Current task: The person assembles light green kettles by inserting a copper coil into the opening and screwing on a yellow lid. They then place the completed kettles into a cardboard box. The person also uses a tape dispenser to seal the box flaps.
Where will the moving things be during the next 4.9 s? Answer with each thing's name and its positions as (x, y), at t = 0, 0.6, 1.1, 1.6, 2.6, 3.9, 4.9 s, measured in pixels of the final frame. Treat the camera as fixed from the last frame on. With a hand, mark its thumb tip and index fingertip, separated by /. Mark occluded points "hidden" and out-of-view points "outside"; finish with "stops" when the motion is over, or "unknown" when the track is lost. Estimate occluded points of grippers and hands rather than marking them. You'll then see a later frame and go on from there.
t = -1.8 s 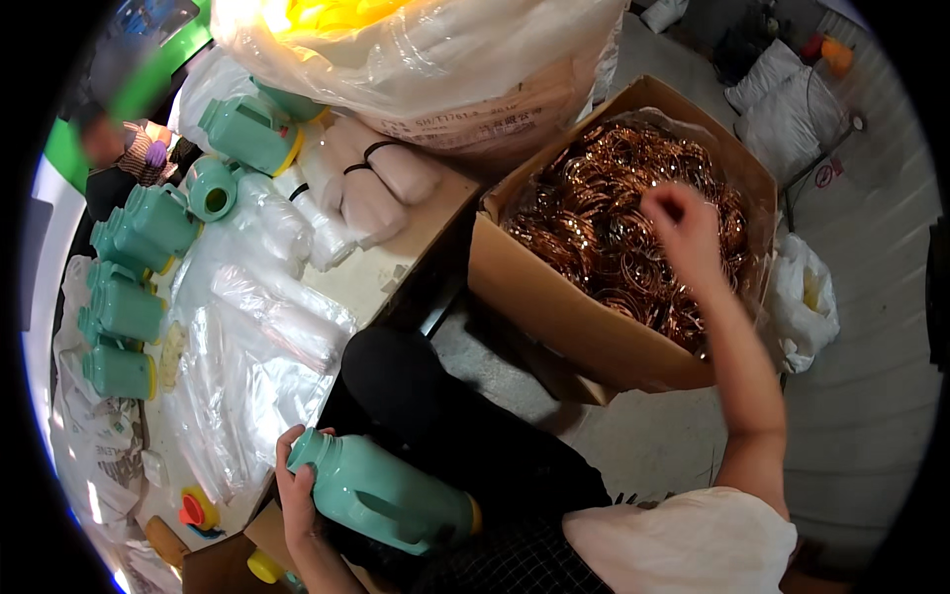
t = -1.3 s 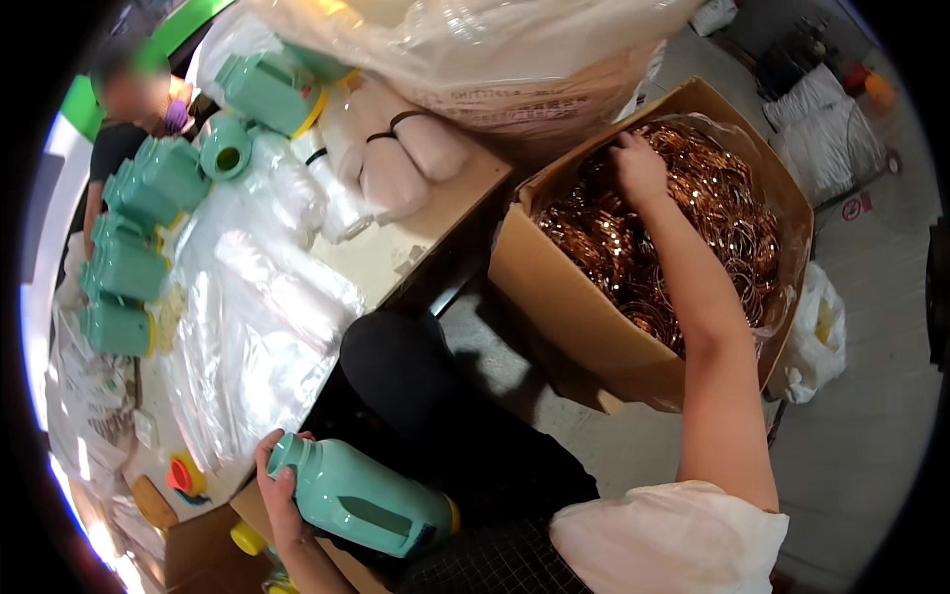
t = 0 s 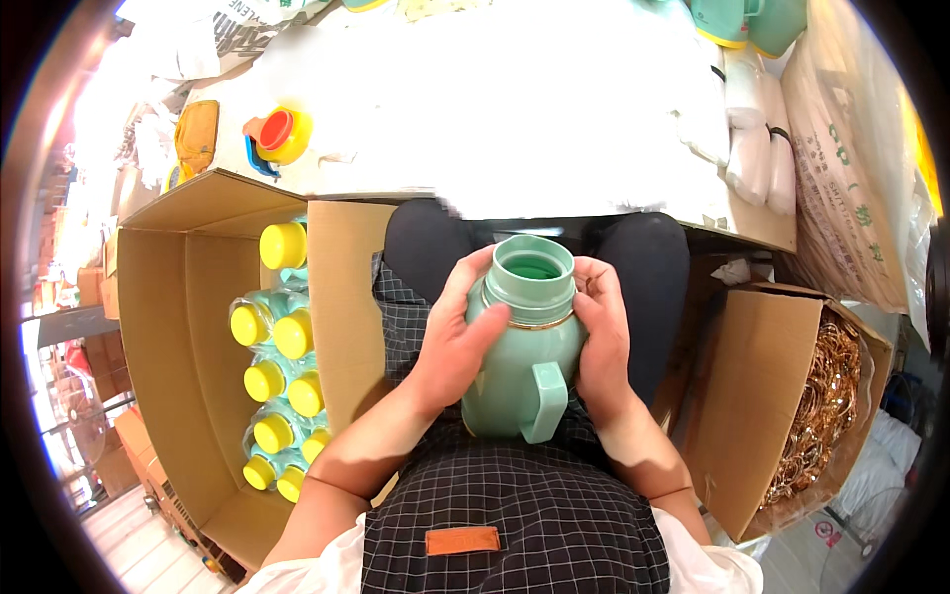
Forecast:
light green kettle: (521, 349) (521, 348) (546, 280) (491, 206) (574, 338) (570, 329) (277, 425)
copper ring: (527, 307) (545, 297) (533, 388) (544, 291) hidden hidden hidden
yellow lid: hidden hidden hidden (761, 342) hidden (476, 396) (267, 431)
clear plastic bag: hidden hidden hidden hidden (524, 150) (632, 256) (271, 410)
left hand: (502, 303)/(505, 252) (462, 235)/(461, 218) (481, 308)/(494, 258) (464, 266)/(455, 231) (540, 211)/(528, 210) (570, 320)/(568, 247) (264, 435)/(261, 435)
right hand: (574, 294)/(559, 268) (526, 314)/(552, 234) unknown

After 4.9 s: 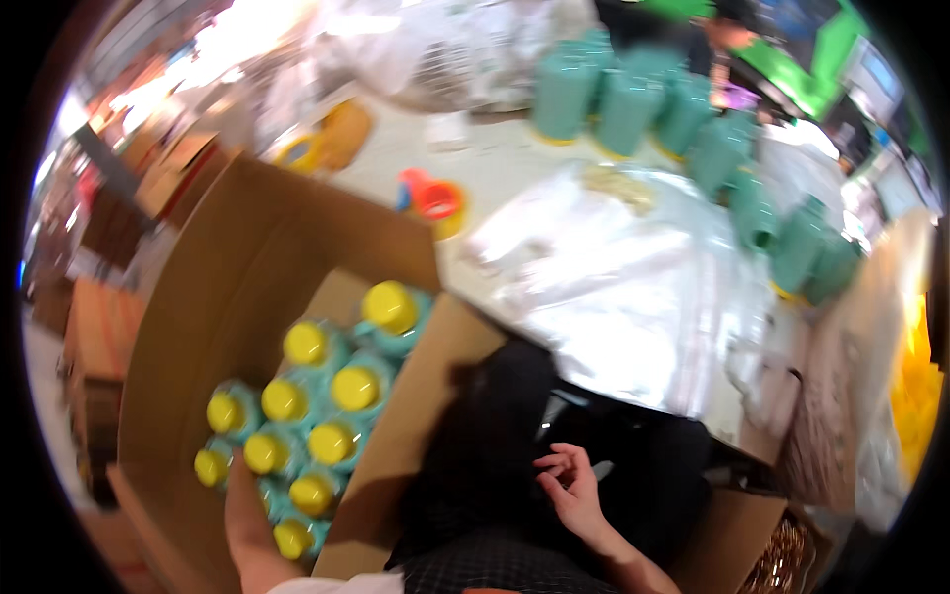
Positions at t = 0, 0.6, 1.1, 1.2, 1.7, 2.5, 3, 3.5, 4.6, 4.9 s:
light green kettle: (237, 414) hidden hidden hidden hidden hidden (237, 390) stops
light green kettle: (561, 92) (561, 92) (535, 111) (548, 111) (545, 470) (558, 481) (587, 501) (598, 509) (602, 487) (585, 432)
copper ring: hidden hidden hidden hidden hidden (794, 526) (632, 466) (633, 480) (579, 504) (566, 508)
yellow lid: (224, 411) hidden hidden hidden hidden hidden (227, 392) stops
clear plastic bag: (240, 398) hidden hidden hidden hidden hidden (317, 430) stops
left hand: (228, 418)/(224, 415) (583, 108)/(591, 75) (547, 76)/(534, 68) (560, 60)/(545, 55) (645, 434)/(637, 400) (638, 429)/(635, 405) (636, 454)/(642, 422) (625, 459)/(640, 436) (579, 463)/(603, 437) (542, 444)/(555, 420)
right hand: (540, 478)/(553, 449) (608, 409)/(613, 387) (631, 380)/(632, 368) (656, 363)/(657, 354) (671, 549)/(672, 543) (780, 548)/(787, 545) (667, 452)/(655, 442) (661, 476)/(661, 460) (896, 430)/(897, 432) (877, 469)/(895, 463)

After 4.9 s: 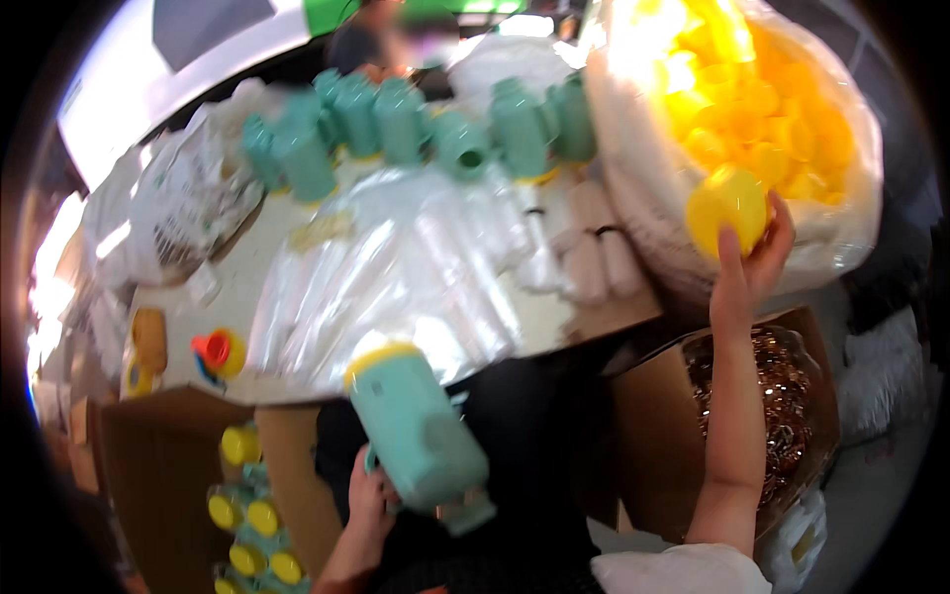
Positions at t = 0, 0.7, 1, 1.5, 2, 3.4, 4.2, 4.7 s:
light green kettle: (419, 435) (466, 482) (470, 461) (464, 448) (463, 456) (207, 520) (193, 560) (240, 551)
yellow lid: (727, 212) (391, 514) (400, 495) (396, 496) (397, 504) (257, 518) (257, 528) (227, 556)
clear plastic bag: hidden (388, 332) (390, 349) (424, 337) (479, 345) (195, 513) (182, 553) (231, 541)
left hand: (389, 471)/(384, 446) (443, 355)/(434, 322) (396, 411)/(390, 411) (412, 311)/(427, 325) (428, 390)/(422, 386) (201, 547)/(202, 544) (296, 539)/(236, 514) (230, 564)/(225, 575)
right hand: (734, 223)/(760, 194) (490, 432)/(471, 415) (480, 425)/(470, 411) (465, 382)/(471, 382) (568, 332)/(571, 339) (283, 498)/(275, 480) (277, 504)/(272, 488) (341, 501)/(334, 484)

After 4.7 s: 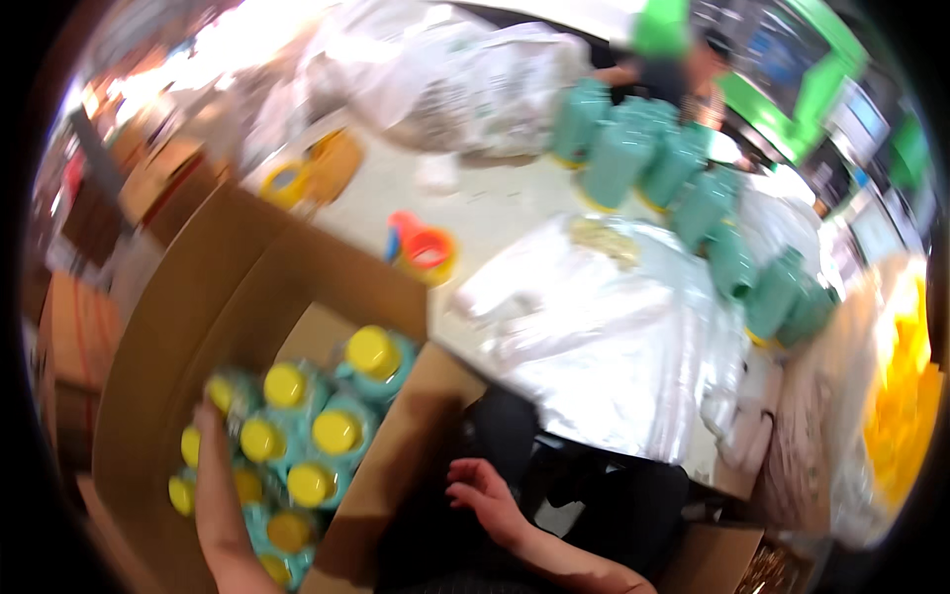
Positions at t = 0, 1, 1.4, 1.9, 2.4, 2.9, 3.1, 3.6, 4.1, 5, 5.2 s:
light green kettle: (617, 159) (607, 181) (611, 340) (547, 526) (514, 527) (565, 533) (562, 533) (579, 547) (569, 544) (571, 541) (657, 544)
copper ring: hidden hidden hidden hidden (736, 576) (779, 563) (735, 516) (611, 502) (592, 512) (581, 518) (665, 522)
yellow lid: (220, 394) hidden hidden hidden hidden hidden (235, 406) stops
left hand: (211, 396)/(194, 397) (606, 172)/(590, 165) (633, 236)/(621, 237) (611, 479)/(605, 448) (543, 447)/(553, 432) (580, 513)/(589, 448) (618, 464)/(611, 433) (608, 496)/(620, 442) (574, 510)/(588, 461) (588, 476)/(590, 470) (541, 459)/(536, 448)
right hand: (448, 488)/(450, 466) (588, 446)/(589, 432) (683, 442)/(686, 431) (723, 591)/(721, 589) (740, 584)/(735, 585) (779, 576)/(779, 566) (741, 532)/(751, 516) (632, 519)/(636, 503) (620, 519)/(622, 514) (616, 486)/(612, 465) (655, 526)/(681, 482)

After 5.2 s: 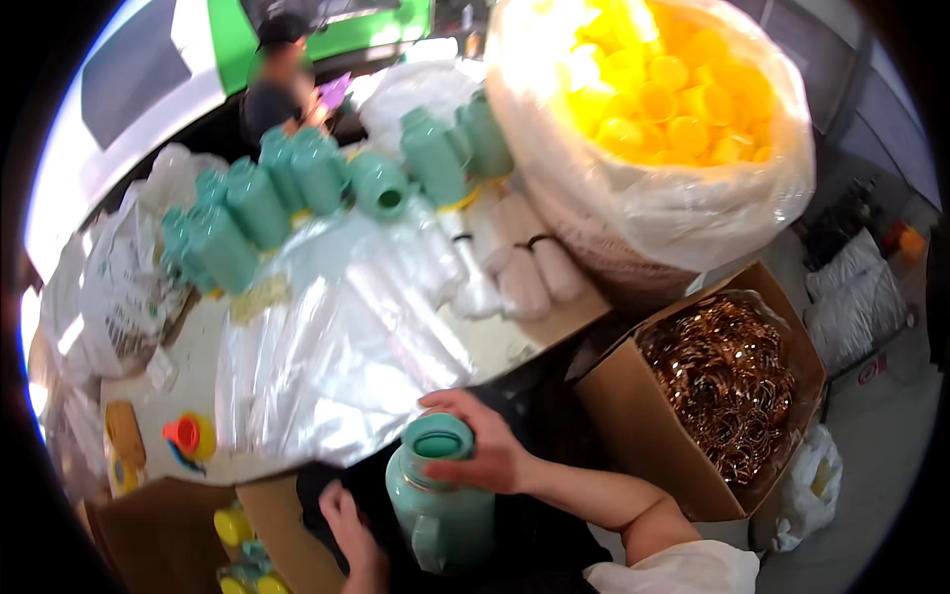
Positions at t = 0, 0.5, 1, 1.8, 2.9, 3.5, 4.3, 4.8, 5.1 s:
light green kettle: (441, 497) (438, 485) (362, 482) (453, 497) (452, 497) (389, 504) (227, 546) hidden hidden
copper ring: (435, 469) (437, 513) (438, 540) hidden hidden hidden hidden hidden hidden
yellow lid: hidden hidden (694, 142) hidden hidden hidden (213, 544) (201, 533) (201, 533)
clear plastic bag: hidden hidden hidden (359, 396) (418, 399) (374, 457) (208, 538) hidden hidden
left hand: (349, 490)/(349, 481) (408, 509)/(401, 486) (363, 509)/(368, 493) (406, 533)/(409, 512) (388, 404)/(403, 425) (386, 565)/(352, 543) (236, 550)/(245, 551) (304, 346)/(293, 311) (390, 214)/(397, 183)
right hand: (421, 485)/(414, 424) (637, 141)/(639, 125) (694, 147)/(695, 135) (508, 411)/(482, 411) (466, 396)/(469, 396) (452, 553)/(446, 529) (370, 550)/(348, 518) (364, 413)/(356, 385) (371, 398)/(367, 370)

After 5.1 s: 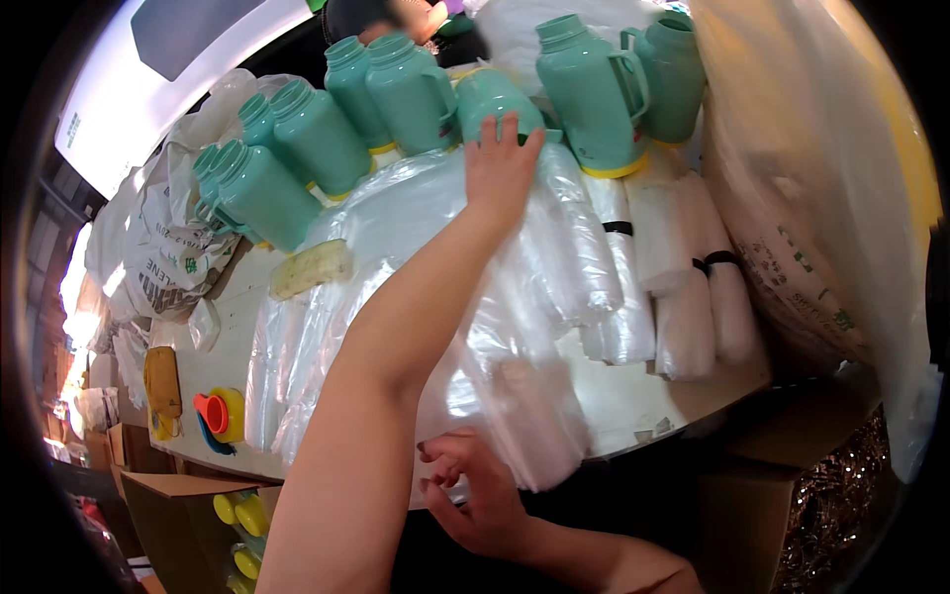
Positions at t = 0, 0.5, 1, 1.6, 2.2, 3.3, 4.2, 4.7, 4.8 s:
light green kettle: (497, 108) (315, 311) (441, 582) (448, 587) (463, 575) (466, 593) (495, 590) (549, 541) (531, 554)
copper ring: hidden hidden hidden (832, 475) (715, 499) (444, 564) (488, 584) outside outside
left hand: (511, 168)/(526, 123) (100, 310)/(112, 206) (427, 560)/(442, 509) (403, 552)/(426, 519) (418, 533)/(436, 500) (413, 564)/(424, 533) (449, 566)/(467, 551) (313, 541)/(290, 525) (263, 525)/(238, 515)
right hand: (426, 481)/(427, 449) (548, 424)/(549, 396) outside/(685, 592) (843, 463)/(836, 466) (729, 513)/(741, 507) (480, 560)/(481, 558) (471, 533)/(466, 537) outside/(685, 563) outside/(657, 585)

